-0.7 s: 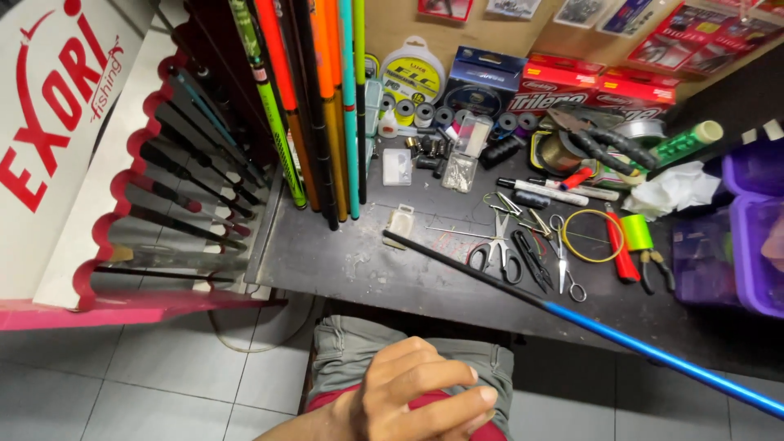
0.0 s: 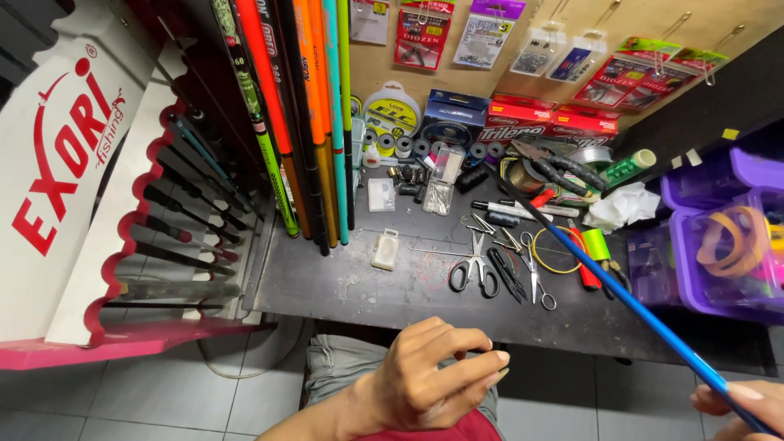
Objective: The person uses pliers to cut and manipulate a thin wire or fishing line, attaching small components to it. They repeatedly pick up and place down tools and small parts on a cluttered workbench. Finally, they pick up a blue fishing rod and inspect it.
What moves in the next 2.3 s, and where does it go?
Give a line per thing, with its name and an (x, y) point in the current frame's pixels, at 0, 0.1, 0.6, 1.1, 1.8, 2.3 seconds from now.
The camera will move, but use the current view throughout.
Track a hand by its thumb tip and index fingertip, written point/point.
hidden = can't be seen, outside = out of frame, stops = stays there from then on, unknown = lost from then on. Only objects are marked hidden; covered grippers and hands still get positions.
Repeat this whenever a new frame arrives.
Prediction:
blue fishing rod: (637, 306) (630, 291) (589, 332) (558, 378) (574, 433) outside
left hand: (493, 370)/(501, 359) (501, 371)/(508, 361) outside outside outside outside
right hand: (747, 409)/(713, 387) (736, 430)/(736, 379) (585, 361)/(580, 340) (529, 353)/(537, 328) (535, 371)/(571, 369) (537, 367)/(581, 366)

